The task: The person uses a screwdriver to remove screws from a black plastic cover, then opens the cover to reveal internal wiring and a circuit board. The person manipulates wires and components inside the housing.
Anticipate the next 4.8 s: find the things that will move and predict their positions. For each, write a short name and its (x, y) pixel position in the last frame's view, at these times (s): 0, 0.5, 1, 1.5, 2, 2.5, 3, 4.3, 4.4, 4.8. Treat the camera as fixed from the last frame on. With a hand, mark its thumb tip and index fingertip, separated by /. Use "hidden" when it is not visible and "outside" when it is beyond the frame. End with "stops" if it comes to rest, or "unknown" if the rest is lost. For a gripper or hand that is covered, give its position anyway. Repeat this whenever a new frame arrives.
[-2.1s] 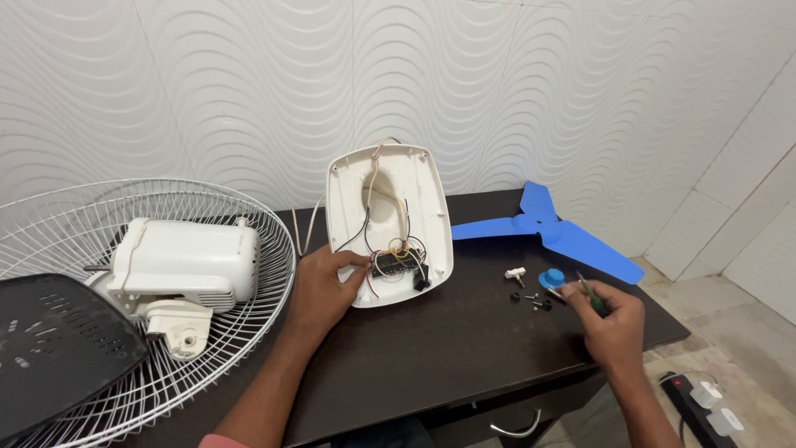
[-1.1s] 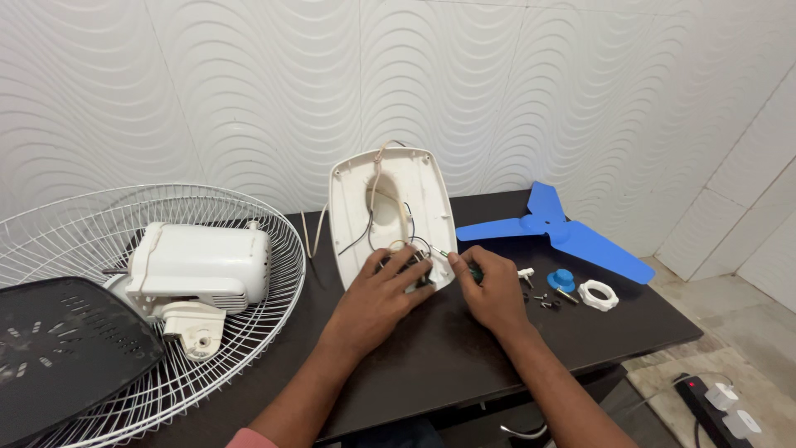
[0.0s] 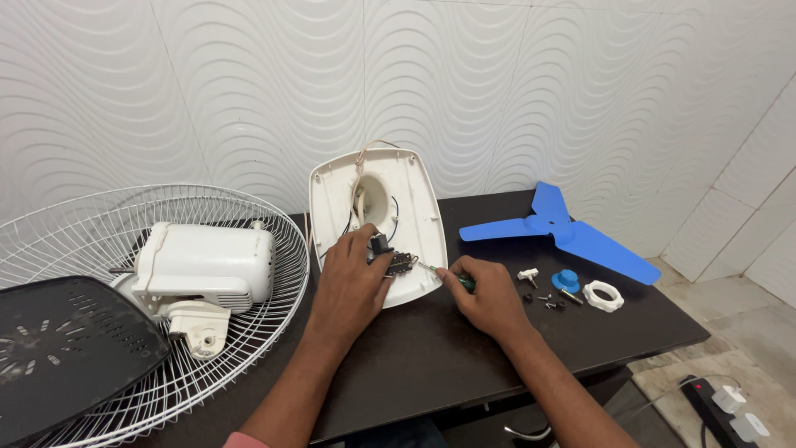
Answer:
green-handled screwdriver: (453, 276) (454, 276) (456, 273) (462, 256) (412, 276) (411, 278) (414, 278) (442, 252) (437, 252) (444, 252)
wired switch assembly with blue buttons: (394, 263) (389, 253) (333, 252) (346, 243) (378, 253) (388, 250) (389, 256) (400, 252) stops
left hand: (390, 282)/(389, 254) (384, 260)/(383, 239) (320, 232)/(354, 215) (340, 240)/(359, 205) (363, 242)/(375, 217) (367, 247)/(365, 217) (372, 249)/(370, 240) (381, 257)/(379, 247) (383, 259)/(381, 248) (390, 271)/(379, 244)
right hand: (439, 273)/(453, 280) (440, 273)/(454, 279) (443, 269)/(455, 278) (447, 257)/(465, 270) (373, 284)/(388, 247) (385, 282)/(398, 255) (392, 277)/(413, 244) (421, 254)/(421, 238) stops

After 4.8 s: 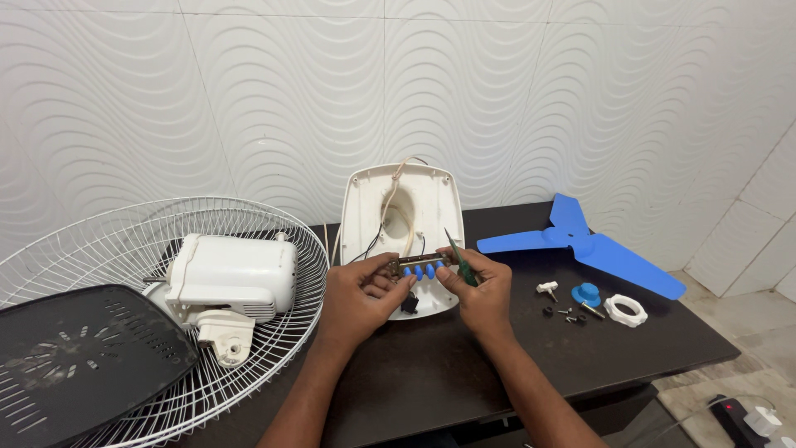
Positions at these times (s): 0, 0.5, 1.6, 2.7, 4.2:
green-handled screwdriver: (461, 263) (450, 275) (455, 275) (509, 255) hidden
left hand: (409, 282)/(398, 255) (394, 275)/(394, 257) (414, 282)/(397, 253) (402, 270)/(387, 253) (383, 258)/(395, 260)
right hand: (437, 270)/(439, 252) (425, 276)/(432, 243) (423, 279)/(435, 245) (503, 253)/(506, 252) (437, 253)/(421, 256)

